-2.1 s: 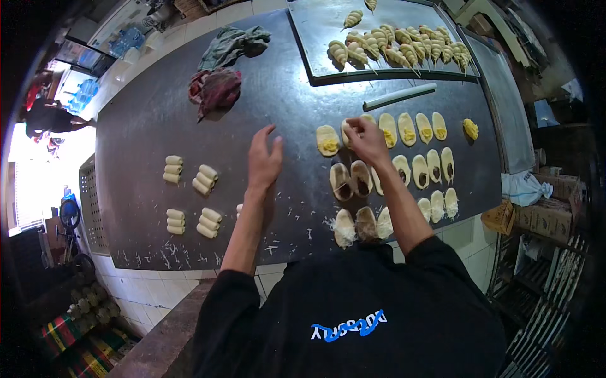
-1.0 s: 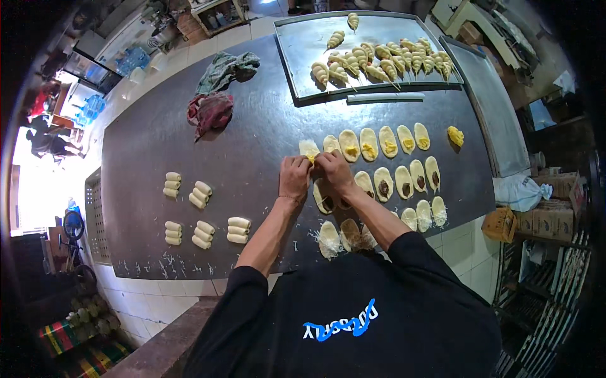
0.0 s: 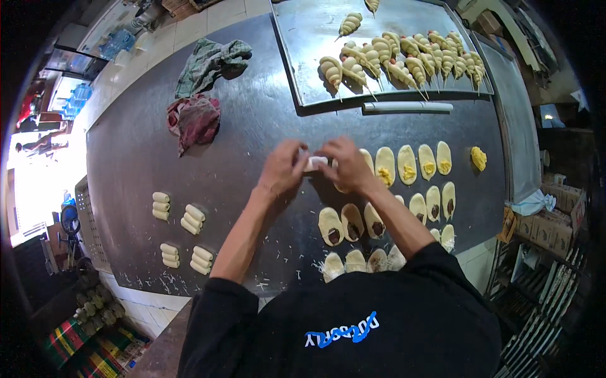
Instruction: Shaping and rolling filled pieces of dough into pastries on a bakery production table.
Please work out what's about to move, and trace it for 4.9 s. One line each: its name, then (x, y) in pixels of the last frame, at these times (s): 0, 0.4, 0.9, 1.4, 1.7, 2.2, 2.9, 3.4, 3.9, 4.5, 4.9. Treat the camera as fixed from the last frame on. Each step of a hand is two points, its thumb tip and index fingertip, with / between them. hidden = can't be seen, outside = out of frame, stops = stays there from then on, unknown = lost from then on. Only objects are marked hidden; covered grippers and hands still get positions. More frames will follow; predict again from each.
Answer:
yellow-filled dough piece: (316, 163) (305, 163) (310, 178) (310, 178) (310, 178) (310, 178) (310, 178) (310, 178) (310, 178) (309, 176) (312, 203)
chocolate-filled dough piece: (330, 227) (330, 227) (329, 218) (327, 213) (326, 212) (327, 212) (322, 198) (313, 216) (312, 222) (310, 186) (314, 214)
left hand: (305, 154)/(303, 149) (284, 151)/(275, 143) (319, 196)/(277, 171) (312, 221)/(304, 211) (332, 234)/(327, 231) (310, 208)/(302, 207) (308, 178)/(307, 175) (307, 212)/(298, 191) (307, 225)/(302, 197) (310, 186)/(307, 165) (314, 238)/(283, 206)
right hand: (320, 164)/(319, 156) (312, 170)/(308, 154) (332, 186)/(360, 146) (341, 212)/(347, 203) (338, 235)/(343, 230) (339, 205)/(345, 199) (334, 184)/(332, 176) (313, 212)/(310, 202) (324, 222)/(322, 200) (316, 187)/(315, 164) (336, 230)/(353, 195)

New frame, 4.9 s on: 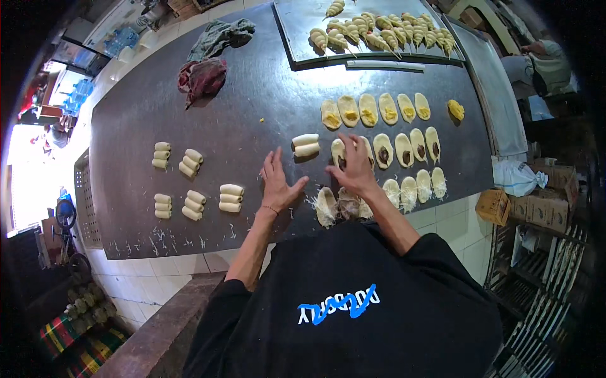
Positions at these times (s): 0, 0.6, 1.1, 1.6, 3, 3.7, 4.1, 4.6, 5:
yellow-filled dough piece: (305, 140) (305, 140) (305, 140) (305, 140) (305, 140) (302, 142) (302, 150) (302, 146) (285, 147)
chocolate-filled dough piece: (307, 150) (307, 150) (307, 150) (307, 150) (307, 150) (306, 152) (303, 159) (302, 156) (287, 154)
cheese-filled dough piece: (326, 206) (326, 206) (324, 200) (323, 201) (322, 197) (308, 163) (306, 169) (303, 168) (291, 162)
left hand: (307, 181)/(277, 149) (306, 180)/(295, 164) (327, 217)/(327, 211) (317, 194)/(313, 188) (319, 205)/(302, 180) (311, 171)/(303, 172) (293, 162)/(293, 171) (290, 139)/(286, 134) (282, 159)/(289, 162)
right hand: (327, 169)/(341, 133) (326, 172)/(340, 146) (335, 219)/(334, 213) (335, 204)/(336, 196) (334, 199)/(332, 170) (301, 126)/(300, 116) (299, 147)/(295, 142) (326, 144)/(321, 139) (289, 146)/(294, 147)

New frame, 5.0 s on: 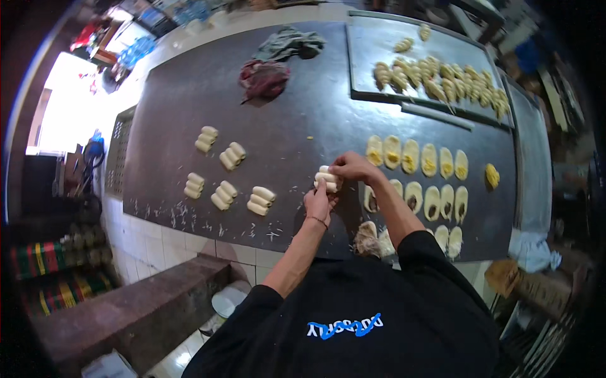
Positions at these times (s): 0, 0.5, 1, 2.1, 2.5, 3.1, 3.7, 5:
yellow-filled dough piece: (326, 170) (270, 155) (278, 151) (271, 152) stops
chocolate-filled dough piece: (326, 178) (270, 163) hidden (268, 160) stops
cheese-filled dough piece: (328, 186) (271, 172) hidden (264, 168) stops
yellow-filled dough piece: (375, 150) (375, 150) (375, 150) (375, 150) (372, 147) (375, 144) (371, 131) (368, 149)
left hand: (320, 180)/(326, 184) (268, 162)/(265, 175) (288, 159)/(290, 142) (355, 153)/(352, 145) (367, 166)/(368, 159) (369, 151)/(367, 145) (338, 147)/(336, 142) (361, 164)/(338, 133)
right hand: (330, 170)/(334, 172) (276, 154)/(278, 150) (327, 196)/(326, 190) (381, 145)/(384, 139) (373, 169)/(375, 163) (377, 162)/(376, 156) (367, 126)/(369, 121) (369, 167)/(391, 132)

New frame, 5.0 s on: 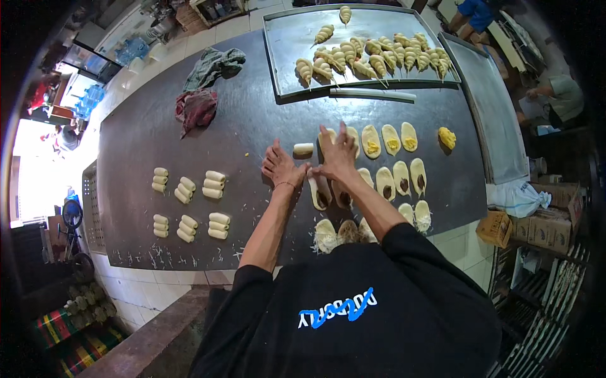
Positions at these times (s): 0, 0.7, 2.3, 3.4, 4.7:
chocolate-filled dough piece: (320, 191) (320, 185) (312, 169) (305, 158) (310, 180)
left hand: (307, 163)/(276, 140) (318, 199)/(317, 195) (280, 139)/(279, 138) (299, 164)/(291, 140) (323, 243)/(322, 237)
right hand: (314, 164)/(327, 124) (329, 201)/(333, 196) (315, 176)/(312, 165) (316, 162)/(319, 140) (338, 243)/(337, 234)

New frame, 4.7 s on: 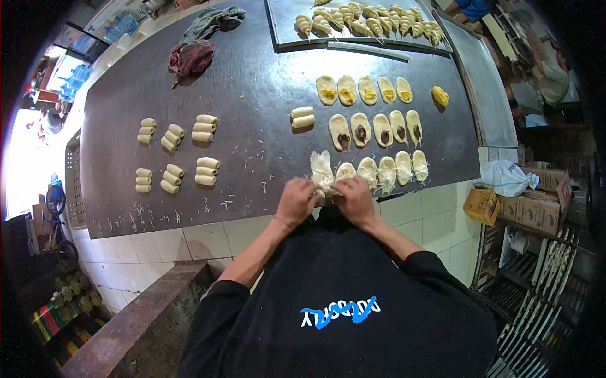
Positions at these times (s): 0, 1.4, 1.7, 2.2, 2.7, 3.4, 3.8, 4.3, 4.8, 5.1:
yellow-filled dough piece: (302, 112) (302, 112) (302, 112) (302, 112) (298, 123) (248, 93) stops
chocolate-filled dough piece: (303, 122) (303, 122) (303, 122) (303, 122) (302, 123) (246, 100) stops
cheese-filled dough piece: (322, 176) (314, 154) (309, 162) (316, 166) (304, 133) (244, 109) stops
left hand: (318, 191)/(316, 184) (304, 125)/(302, 122) (305, 150)/(295, 129) (306, 171)/(299, 141) (296, 149)/(281, 135) (235, 115)/(228, 123) (313, 87)/(294, 68) (301, 79)/(286, 66) (322, 103)/(321, 98) (316, 94)/(311, 94)
right hand: (333, 190)/(333, 181) (321, 142)/(319, 137) (315, 167)/(312, 154) (327, 163)/(322, 140) (317, 125)/(313, 109) (275, 94)/(273, 88) (328, 84)/(342, 76) (317, 67)/(327, 62) (330, 105)/(328, 98) (329, 93)/(332, 91)

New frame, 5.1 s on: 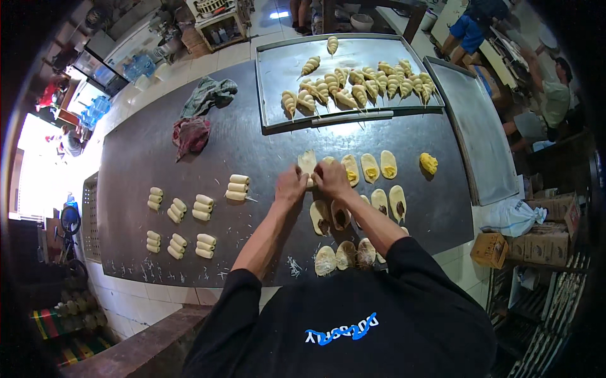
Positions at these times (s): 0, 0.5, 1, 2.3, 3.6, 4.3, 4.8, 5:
yellow-filled dough piece: (308, 170) (305, 165) (303, 157) (301, 173) stops
chocolate-filled dough piece: (320, 217) (320, 217) (320, 217) (319, 216) (320, 221) (314, 201) (308, 199) (300, 219)
left hand: (304, 176)/(300, 174) (296, 152)/(296, 150) (286, 124)/(285, 124) (311, 201)/(276, 172) (323, 237)/(319, 236) (304, 191)/(302, 188) (287, 179)/(283, 172) (301, 217)/(294, 187)
right hand: (315, 174)/(319, 172) (311, 156)/(312, 153) (307, 152)/(305, 144) (319, 192)/(335, 154) (332, 234)/(336, 230) (324, 197)/(323, 190) (313, 202)/(308, 194) (308, 219)/(298, 205)

